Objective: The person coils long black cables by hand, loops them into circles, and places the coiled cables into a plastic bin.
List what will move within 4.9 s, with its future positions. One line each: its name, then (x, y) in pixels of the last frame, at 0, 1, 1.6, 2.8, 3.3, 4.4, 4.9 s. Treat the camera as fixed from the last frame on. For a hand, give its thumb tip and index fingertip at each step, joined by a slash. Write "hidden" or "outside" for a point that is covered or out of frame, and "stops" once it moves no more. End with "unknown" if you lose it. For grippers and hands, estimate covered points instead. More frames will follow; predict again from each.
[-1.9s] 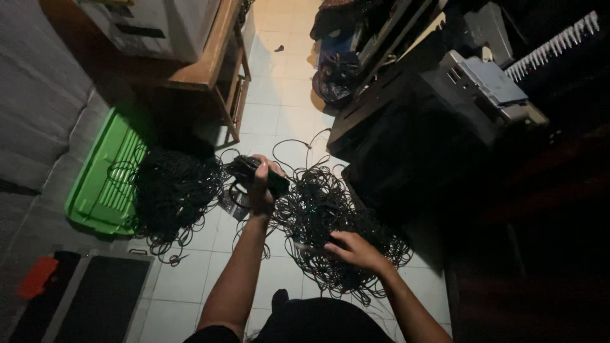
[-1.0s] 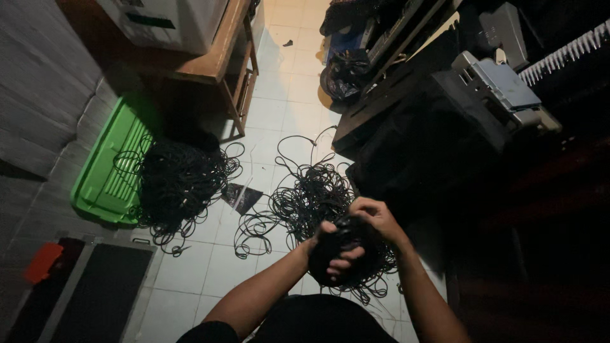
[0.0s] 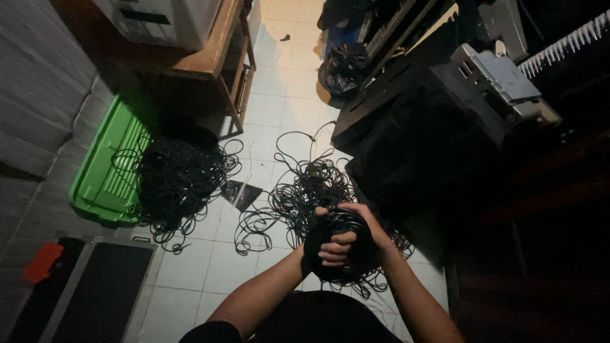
coiled black cable with metal plugs: (341, 245) (348, 208) (357, 213) (356, 207) (370, 208) (358, 220) (283, 170)
left hand: (320, 209)/(330, 238) (342, 207)/(339, 190) (349, 210)/(350, 191) (360, 227)/(346, 210) (361, 215)/(357, 221) (340, 221)/(335, 207) (246, 172)/(253, 174)
right hand: (343, 210)/(338, 214) (359, 206)/(364, 191) (375, 205)/(372, 194) (367, 210)/(364, 198) (386, 211)/(383, 198) (376, 210)/(364, 217) (298, 157)/(288, 163)

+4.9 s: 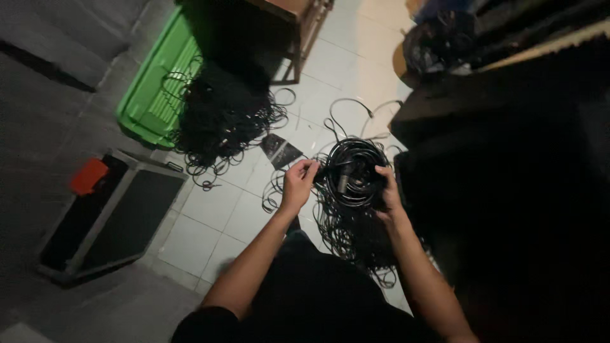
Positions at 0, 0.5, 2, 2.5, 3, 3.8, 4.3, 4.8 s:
coiled black cable with metal plugs: (355, 173) (296, 120) outside outside outside outside outside outside
left hand: (314, 163)/(318, 165) (286, 115)/(290, 112) outside outside outside outside outside outside
right hand: (378, 167)/(363, 166) (312, 115)/(314, 101) outside outside outside outside outside outside

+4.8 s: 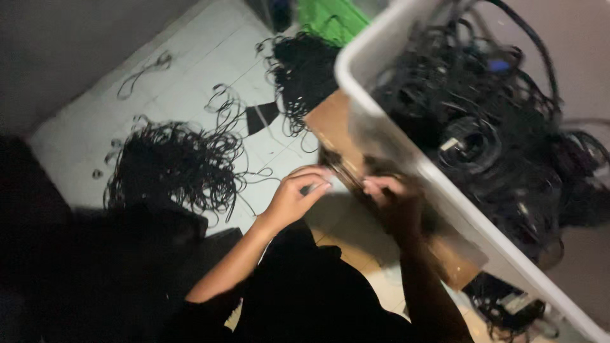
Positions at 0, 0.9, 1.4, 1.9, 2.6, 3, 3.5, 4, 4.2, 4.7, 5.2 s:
left hand: (327, 190)/(328, 179) (142, 152)/(143, 143) (131, 60)/(125, 52) (114, 23)/(109, 17) outside outside outside outside outside outside (43, 87)/(51, 95)
right hand: (373, 183)/(374, 186) (206, 90)/(202, 88) (191, 13)/(189, 19) (190, 1)/(185, 2) outside outside outside outside outside outside (0, 136)/(11, 140)

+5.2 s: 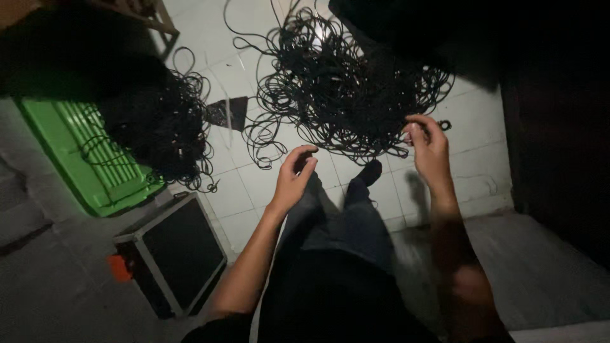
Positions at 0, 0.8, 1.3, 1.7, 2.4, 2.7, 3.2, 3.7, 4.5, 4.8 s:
long black cable: hidden hidden (336, 126) (340, 134) (320, 171) (284, 140) (219, 100) (373, 203) (265, 248) (185, 260)
left hand: (314, 161)/(315, 151) (319, 137)/(318, 133) (322, 131)/(318, 115) (319, 122)/(321, 119) (308, 184)/(295, 178) (242, 155)/(236, 165) (175, 169)/(191, 174) (377, 212)/(381, 203) (250, 272)/(257, 285) (127, 283)/(143, 296)
right hand: (413, 126)/(408, 119) (340, 85)/(344, 82) (348, 113)/(356, 122) (349, 144)/(358, 146) (349, 164)/(365, 173) (360, 148)/(369, 159) (392, 158)/(403, 171) (380, 196)/(364, 203) (276, 216)/(282, 219) (257, 239)/(269, 247)

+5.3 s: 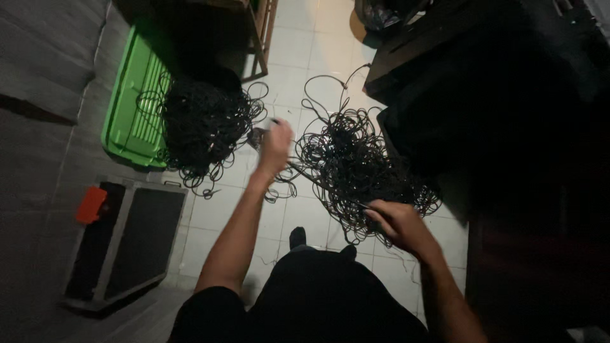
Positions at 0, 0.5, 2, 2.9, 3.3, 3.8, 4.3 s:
long black cable: (286, 157) (358, 200) (352, 184) (344, 163) (361, 220) (298, 138) (351, 178)
left hand: (285, 130)/(288, 133) (362, 188)/(353, 213) (354, 183)/(350, 202) (349, 169)/(345, 166) (377, 233)/(374, 232) (303, 123)/(308, 137) (364, 172)/(350, 187)
right hand: (368, 214)/(367, 210) (425, 166)/(416, 167) (381, 172)/(373, 176) (386, 202)/(390, 200) (389, 173)/(386, 173) (362, 202)/(364, 205) (387, 195)/(389, 198)

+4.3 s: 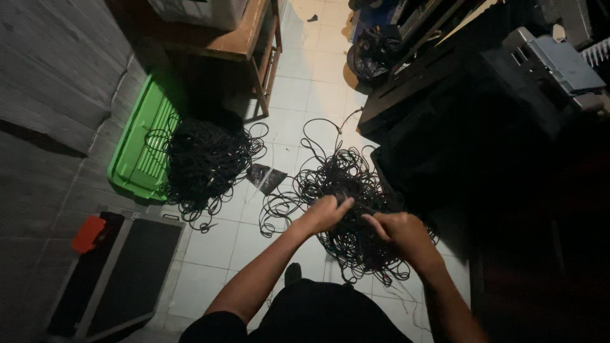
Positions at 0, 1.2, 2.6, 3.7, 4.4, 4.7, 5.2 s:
long black cable: (337, 205) (295, 174) (309, 213) (328, 228) (268, 140) (339, 212) (295, 202)
left hand: (350, 200)/(338, 215) (307, 164)/(310, 171) (316, 222)/(311, 227) (325, 236)/(323, 242) (294, 141)/(295, 141) (351, 220)/(335, 225) (301, 211)/(302, 212)
right hand: (369, 219)/(373, 222) (352, 234)/(358, 241) (389, 192)/(379, 197) (411, 178)/(413, 192) (376, 259)/(376, 266) (415, 223)/(423, 222) (355, 226)/(352, 234)

